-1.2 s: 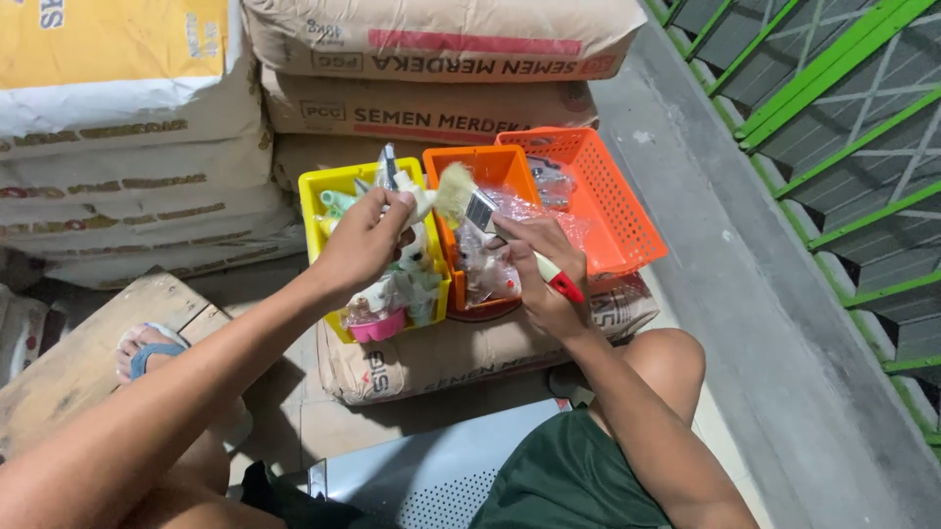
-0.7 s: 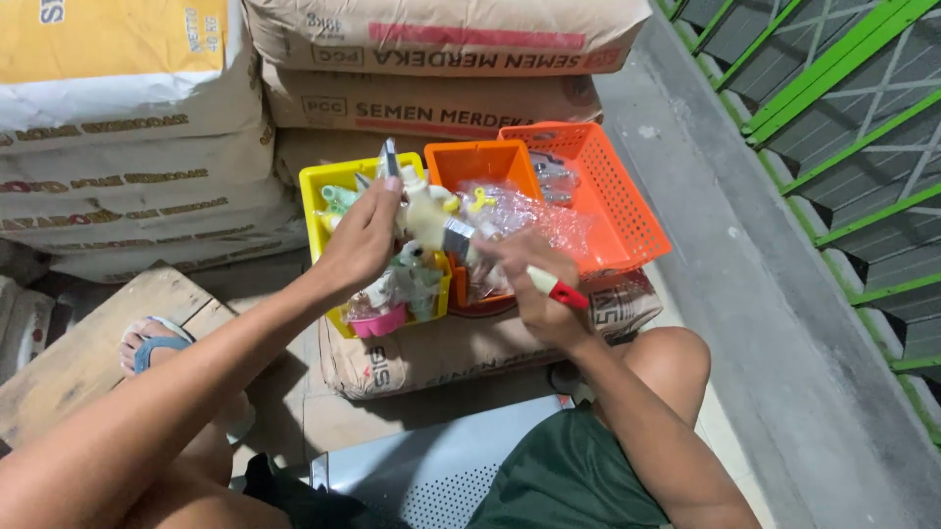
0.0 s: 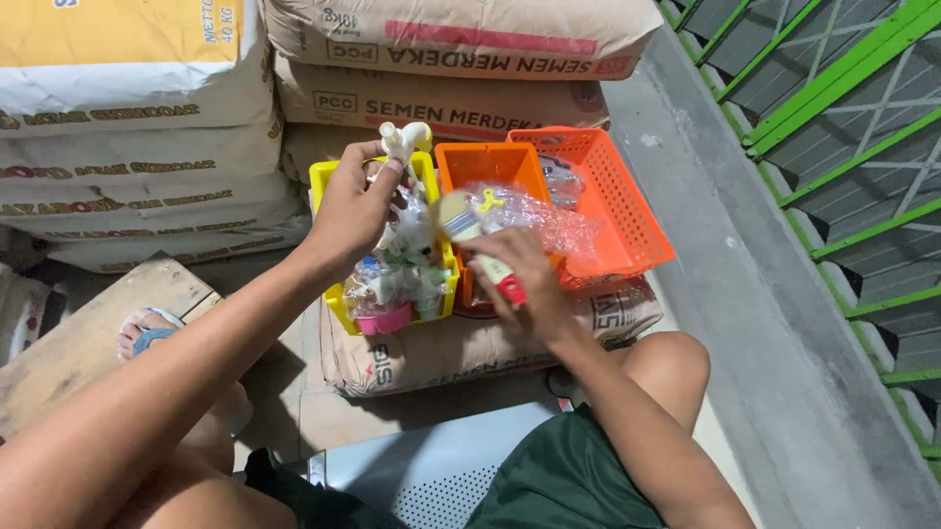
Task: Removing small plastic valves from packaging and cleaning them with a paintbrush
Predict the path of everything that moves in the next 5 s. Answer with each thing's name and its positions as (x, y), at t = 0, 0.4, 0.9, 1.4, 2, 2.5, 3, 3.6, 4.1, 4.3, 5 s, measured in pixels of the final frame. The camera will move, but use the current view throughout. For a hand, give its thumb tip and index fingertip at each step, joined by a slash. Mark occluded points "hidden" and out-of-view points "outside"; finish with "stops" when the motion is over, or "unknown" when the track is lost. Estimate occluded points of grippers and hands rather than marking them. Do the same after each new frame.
paintbrush with red-tipped white handle: (478, 245) (414, 223) (420, 216) stops
white plastic valve with yellow nozzle: (398, 147) (395, 133) (418, 159) (571, 213) (587, 251) (573, 238) (567, 281) (579, 255) (590, 248) (573, 265) (575, 260)
clear plastic bag with yellow valve handle: (537, 222) (537, 222) (537, 222) (537, 222) (537, 222) (522, 219) (525, 263) (514, 251) (517, 205) (521, 218) (515, 247)
left hand: (394, 166)/(391, 152) (384, 152)/(389, 137) (412, 186)/(414, 162) (512, 264)/(543, 220) (447, 250)/(458, 226) (448, 249)/(460, 228) (502, 220)/(497, 225) (477, 225)/(476, 224) (468, 187)/(464, 177) (488, 211)/(484, 205) (504, 244)/(506, 230)
right hand: (474, 264)/(467, 244) (439, 255)/(428, 252) (465, 247)/(447, 222) (570, 210)/(541, 208) (562, 256)/(580, 219) (556, 245)/(564, 242) (538, 274)/(538, 252) (558, 252)/(575, 220) (572, 251)/(582, 210) (573, 257)/(579, 207) (565, 278)/(597, 246)

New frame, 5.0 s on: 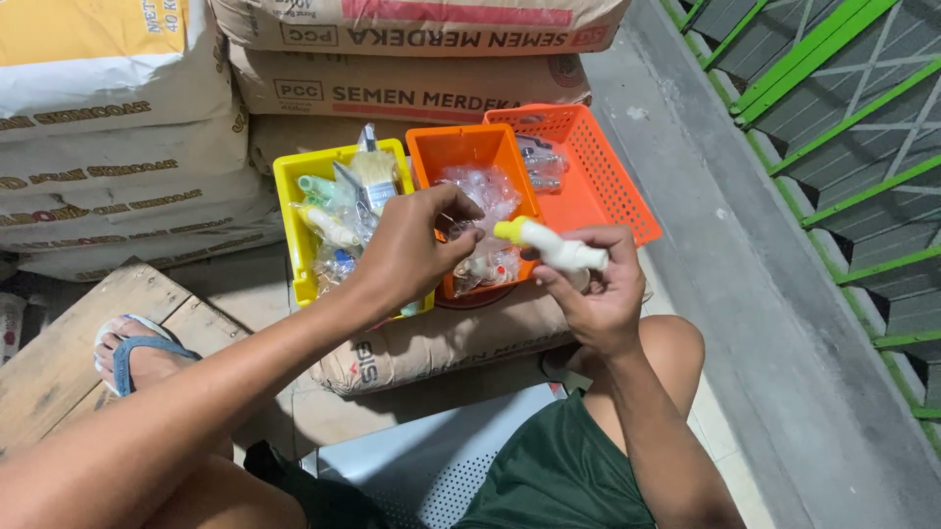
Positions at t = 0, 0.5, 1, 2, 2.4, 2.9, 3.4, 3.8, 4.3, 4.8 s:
white plastic valve with yellow nozzle: (553, 247) (526, 248) (525, 264) (512, 234) (516, 233) (499, 254) (513, 236) (495, 256) (495, 272) (490, 243)
clear plastic bag with yellow valve handle: (473, 242) (478, 246) (488, 263) (483, 223) (490, 225) (480, 274) (493, 252) (473, 286) (467, 297) (489, 266)
left hand: (477, 234)/(479, 219) (485, 226)/(486, 221) (501, 248)/(500, 246) (495, 238)/(467, 214) (486, 242)/(476, 237) (471, 226)/(476, 243) (491, 254)/(470, 259) (479, 236)/(476, 250) (492, 236)/(489, 235) (481, 211)/(470, 230)
right hand: (543, 266)/(576, 231) (520, 262)/(522, 228) (514, 266)/(518, 254) (502, 248)/(510, 230) (503, 242)/(519, 225) (488, 263)/(497, 244) (511, 245)/(524, 231) (490, 270)/(490, 246) (486, 288)/(489, 267) (501, 246)/(500, 229)

